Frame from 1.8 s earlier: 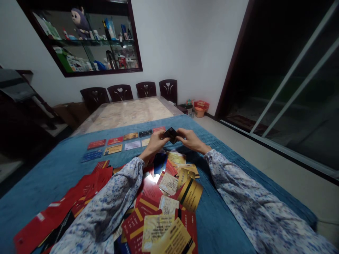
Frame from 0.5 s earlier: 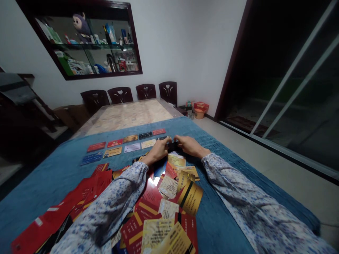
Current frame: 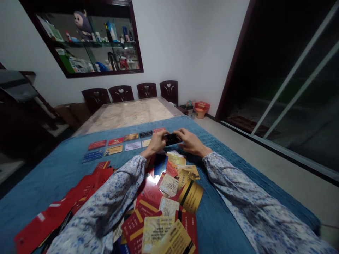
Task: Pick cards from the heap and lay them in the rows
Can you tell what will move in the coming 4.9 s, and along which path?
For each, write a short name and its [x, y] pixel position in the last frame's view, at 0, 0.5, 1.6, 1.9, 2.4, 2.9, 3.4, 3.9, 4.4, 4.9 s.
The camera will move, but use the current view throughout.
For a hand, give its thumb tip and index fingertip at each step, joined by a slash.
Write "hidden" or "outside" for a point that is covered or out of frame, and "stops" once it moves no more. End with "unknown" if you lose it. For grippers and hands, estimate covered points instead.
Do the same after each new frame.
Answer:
black card: [172, 139] [171, 134] [164, 137] stops
blue card with white text: [160, 164] [160, 164] [160, 164] [160, 164] [160, 164] [160, 164] [160, 164] [160, 164] [164, 163] [166, 162]
left hand: [164, 140]/[170, 136] [164, 139]/[169, 130] [159, 143]/[161, 138] [159, 143]/[160, 141] [159, 144]/[160, 142] [158, 144]/[161, 141] [159, 146]/[160, 143] [160, 165]/[157, 155] [164, 164]/[158, 152] [163, 160]/[162, 162]
right hand: [180, 144]/[172, 134] [178, 138]/[172, 129] [172, 139]/[167, 136] [172, 141]/[166, 137] [172, 141]/[167, 139] [172, 141]/[167, 140] [169, 141]/[165, 140] [164, 153]/[161, 153] [173, 158]/[162, 158] [176, 164]/[165, 158]

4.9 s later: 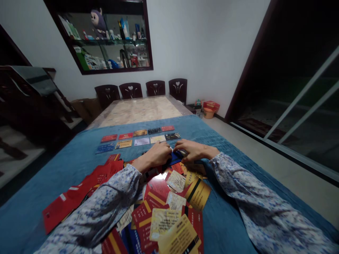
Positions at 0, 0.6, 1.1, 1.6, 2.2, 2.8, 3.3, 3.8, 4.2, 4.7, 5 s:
blue card with white text: [174, 158] [176, 156] [174, 154] [172, 152] [171, 148] [170, 148] [171, 146] [170, 145] [164, 146] [148, 148] [134, 150]
left hand: [170, 157]/[169, 158] [171, 165]/[169, 163] [168, 160]/[171, 162] [163, 151]/[168, 155] [162, 152]/[169, 147] [162, 154]/[170, 143] [163, 153]/[169, 141] [163, 151]/[168, 141] [158, 153]/[161, 145] [141, 156]/[146, 145] [127, 158]/[133, 146]

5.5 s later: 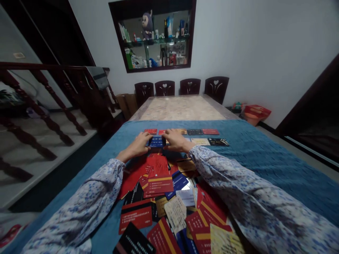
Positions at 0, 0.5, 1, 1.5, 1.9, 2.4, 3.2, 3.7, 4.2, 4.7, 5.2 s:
blue card with white text: [157, 142] [148, 140] [148, 139] [148, 139] [148, 139] [148, 139] [152, 141] stops
gold card with black stripe: [186, 166] [186, 166] [186, 166] [186, 166] [186, 166] [186, 166] [186, 166] [186, 166] [188, 162] [188, 161] [188, 157]
left hand: [149, 148]/[155, 139] [142, 145]/[148, 137] [141, 145]/[147, 139] [141, 145]/[146, 140] [140, 144]/[145, 141] [140, 144]/[145, 138] [165, 144]/[168, 143] [179, 156]/[182, 155] [185, 169]/[181, 168] [185, 167]/[181, 171] [181, 158]/[183, 163]
right hand: [165, 148]/[163, 139] [157, 145]/[155, 137] [154, 146]/[155, 138] [155, 145]/[155, 140] [154, 144]/[155, 140] [154, 144]/[154, 138] [185, 139]/[182, 137] [198, 149]/[195, 147] [193, 163]/[191, 161] [191, 163]/[190, 163] [195, 159]/[192, 160]

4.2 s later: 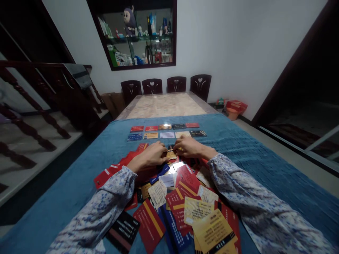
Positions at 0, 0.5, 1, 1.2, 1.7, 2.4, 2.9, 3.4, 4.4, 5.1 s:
gold card with black stripe: [171, 154] [171, 153] [171, 149] [170, 147] [170, 144] [171, 141] [170, 141] [171, 143] [169, 144] [164, 141]
left hand: [168, 159]/[165, 159] [168, 158]/[164, 161] [164, 150]/[166, 154] [161, 149]/[164, 153] [160, 146]/[166, 146] [165, 148]/[169, 149] [165, 146]/[169, 139] [167, 150]/[171, 144] [162, 149]/[166, 140] [155, 147]/[159, 140]
right hand: [176, 154]/[174, 153] [174, 154]/[173, 154] [177, 150]/[175, 151] [178, 148]/[177, 150] [178, 148]/[177, 149] [176, 138]/[175, 138] [174, 142]/[175, 142] [175, 142]/[175, 143] [175, 146]/[173, 139] [170, 145]/[169, 137]

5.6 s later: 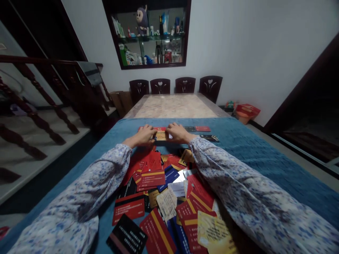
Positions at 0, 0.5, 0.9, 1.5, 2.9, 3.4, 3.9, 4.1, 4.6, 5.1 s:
left hand: [153, 140]/[156, 137] [152, 141]/[155, 137] [151, 141]/[155, 138] [148, 141]/[153, 140] [167, 145]/[168, 144] [181, 153]/[177, 155] [185, 159]/[179, 160] [184, 158]/[178, 161] [181, 156]/[177, 160] [182, 159]/[177, 159]
right hand: [167, 140]/[167, 136] [164, 140]/[165, 137] [164, 141]/[165, 138] [166, 140]/[165, 138] [179, 142]/[175, 140] [191, 152]/[182, 149] [198, 157]/[182, 151] [198, 158]/[181, 151] [197, 157]/[182, 152] [195, 157]/[182, 151]

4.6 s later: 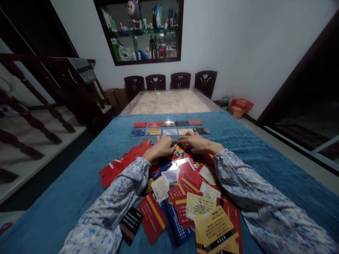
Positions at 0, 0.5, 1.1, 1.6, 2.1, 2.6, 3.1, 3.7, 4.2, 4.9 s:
gold card with black stripe: [179, 150] [178, 147] [176, 146] [177, 145] [177, 143] [174, 139] [159, 131] [155, 131] stops
left hand: [174, 148]/[171, 152] [176, 151]/[171, 151] [175, 153]/[170, 150] [172, 151]/[171, 147] [171, 149]/[172, 144] [166, 145]/[167, 141] [152, 137]/[155, 133] [147, 135]/[151, 132] [147, 137]/[149, 135] [146, 137]/[149, 135]
right hand: [190, 149]/[176, 145] [188, 148]/[176, 144] [182, 147]/[176, 142] [184, 149]/[176, 141] [184, 148]/[181, 140] [181, 145]/[180, 139] [166, 137]/[166, 132] [160, 135]/[161, 132] stops

